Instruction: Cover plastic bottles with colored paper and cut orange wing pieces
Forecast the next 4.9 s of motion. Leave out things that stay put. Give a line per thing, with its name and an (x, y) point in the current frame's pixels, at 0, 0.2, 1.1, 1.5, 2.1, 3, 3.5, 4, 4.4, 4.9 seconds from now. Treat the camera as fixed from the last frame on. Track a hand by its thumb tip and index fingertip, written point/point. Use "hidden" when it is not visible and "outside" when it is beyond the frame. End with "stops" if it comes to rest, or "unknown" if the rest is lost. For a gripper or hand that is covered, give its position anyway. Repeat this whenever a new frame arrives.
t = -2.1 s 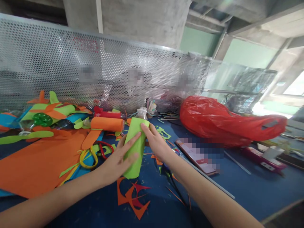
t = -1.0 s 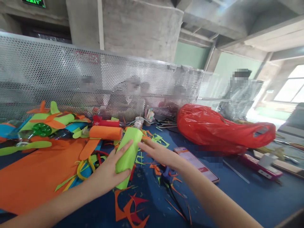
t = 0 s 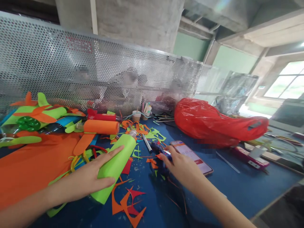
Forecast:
plastic bottle wrapped in green paper: (115, 165) (115, 165) (112, 154) (115, 163) (117, 164) (118, 165) (118, 165) (118, 161) (118, 162) (119, 158)
blue hot glue gun: (164, 160) (164, 159) (167, 166) (158, 168) (156, 170) (160, 157) (151, 180) (144, 193) (152, 176) (142, 197)
left hand: (114, 176)/(121, 146) (114, 177)/(121, 146) (113, 161)/(114, 135) (113, 176)/(120, 140) (112, 183)/(122, 146) (115, 181)/(121, 147) (114, 183)/(122, 148) (114, 183)/(123, 146) (114, 182)/(123, 145) (117, 185)/(125, 145)
right hand: (163, 154)/(165, 151) (162, 161)/(161, 157) (158, 173)/(156, 170) (151, 170)/(148, 176) (147, 174)/(147, 180) (151, 161)/(153, 172) (140, 187)/(135, 178) (134, 206)/(129, 196) (140, 184)/(137, 176) (130, 211)/(123, 193)

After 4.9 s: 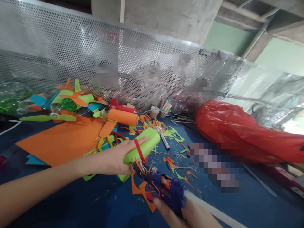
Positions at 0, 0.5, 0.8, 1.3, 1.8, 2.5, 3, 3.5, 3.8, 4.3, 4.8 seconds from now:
plastic bottle wrapped in green paper: (142, 149) (140, 151) (136, 155) (133, 166) (134, 157) (135, 154) stops
blue hot glue gun: (167, 189) (178, 167) (181, 161) (188, 170) stops
left hand: (139, 172)/(147, 138) (133, 167)/(145, 136) (128, 168)/(143, 137) (115, 174)/(143, 152) (118, 164)/(144, 149) (131, 157)/(139, 145) (131, 153)/(138, 144) (131, 151)/(139, 141) (131, 152)/(137, 141) (136, 149)/(138, 143) (137, 146)/(139, 142)

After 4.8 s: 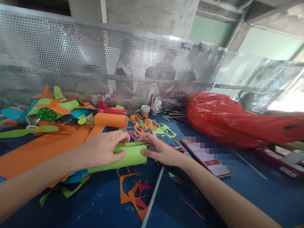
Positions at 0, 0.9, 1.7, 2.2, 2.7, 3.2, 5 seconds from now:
plastic bottle wrapped in green paper: (120, 157) (120, 156) (120, 153) (120, 151) (120, 150) (120, 147) (120, 154)
left hand: (123, 150)/(126, 145) (124, 147)/(130, 141) (117, 160)/(129, 155) (121, 158)/(131, 153) (121, 154)/(131, 147) (122, 153)/(131, 144) unknown
right hand: (140, 151)/(138, 143) (140, 151)/(135, 143) (139, 150)/(138, 140) (141, 145)/(140, 139) (142, 138)/(139, 136) (140, 136)/(139, 139) (135, 153)/(134, 139)

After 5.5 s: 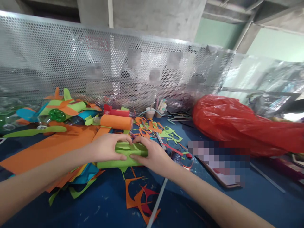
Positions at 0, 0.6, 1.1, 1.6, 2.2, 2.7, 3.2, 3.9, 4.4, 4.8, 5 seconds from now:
plastic bottle wrapped in green paper: (125, 156) (125, 153) (124, 153) (122, 153) (123, 153) (126, 150) (131, 151) stops
left hand: (126, 158)/(132, 144) (116, 152)/(124, 144) (117, 150)/(120, 148) (115, 149)/(118, 152) (110, 154)/(114, 152) (130, 157)/(134, 137) (131, 155)/(139, 141) (130, 152)/(137, 143) (130, 150)/(138, 140) (131, 152)/(138, 143) (131, 152)/(137, 143)
right hand: (132, 157)/(132, 145) (134, 153)/(134, 146) (134, 151)/(128, 146) (134, 151)/(129, 151) (133, 151)/(127, 150) (135, 152)/(130, 146) (144, 152)/(141, 143) (149, 148)/(147, 144) (149, 146)/(145, 143) (149, 148)/(143, 147) (151, 149)/(142, 147)

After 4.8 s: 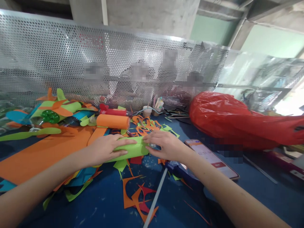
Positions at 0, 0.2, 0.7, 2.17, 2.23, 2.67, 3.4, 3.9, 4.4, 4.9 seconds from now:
plastic bottle wrapped in green paper: (127, 148) (127, 149) (128, 149) (138, 139) (138, 140) (137, 142) (138, 141) (137, 141) stops
left hand: (127, 151)/(135, 142) (128, 151)/(134, 142) (123, 154)/(132, 138) (140, 155)/(129, 132) (140, 156)/(130, 133) (140, 157)/(130, 134) (142, 164)/(132, 130) (136, 169)/(130, 132) (138, 161)/(129, 133) (135, 163)/(127, 133)
right hand: (146, 147)/(140, 145) (148, 147)/(139, 146) (152, 129)/(149, 120) (136, 143)/(134, 135) (135, 144)/(133, 135) (137, 142)/(131, 138) (135, 140)/(132, 139) (133, 145)/(133, 136) (138, 138)/(131, 137) (131, 152)/(132, 136)

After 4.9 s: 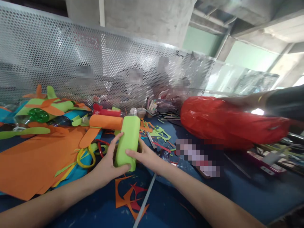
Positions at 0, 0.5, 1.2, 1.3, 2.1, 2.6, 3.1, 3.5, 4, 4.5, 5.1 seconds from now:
plastic bottle wrapped in green paper: (128, 142) (128, 142) (127, 141) (127, 141) (120, 133) (111, 130) (118, 129) (113, 124) (106, 117) (118, 128) (120, 145)
blue hot glue gun: (167, 158) (167, 158) (167, 158) (167, 158) (167, 158) (167, 158) (167, 158) (167, 158) (167, 162) (168, 157) (168, 151)
left hand: (128, 163)/(121, 133) (130, 158)/(122, 132) (128, 164)/(121, 132) (128, 164)/(120, 132) (117, 127)/(114, 115) (104, 117)/(106, 116) (104, 117)/(110, 118) (98, 117)/(101, 115) (90, 111)/(94, 112) (104, 120)/(107, 117) (103, 128)/(106, 128)
right hand: (124, 151)/(126, 136) (127, 156)/(126, 139) (126, 160)/(126, 140) (126, 159)/(125, 139) (127, 155)/(135, 125) (125, 151)/(130, 133) (127, 149)/(133, 133) (150, 153)/(157, 150) (178, 167)/(170, 163) unknown

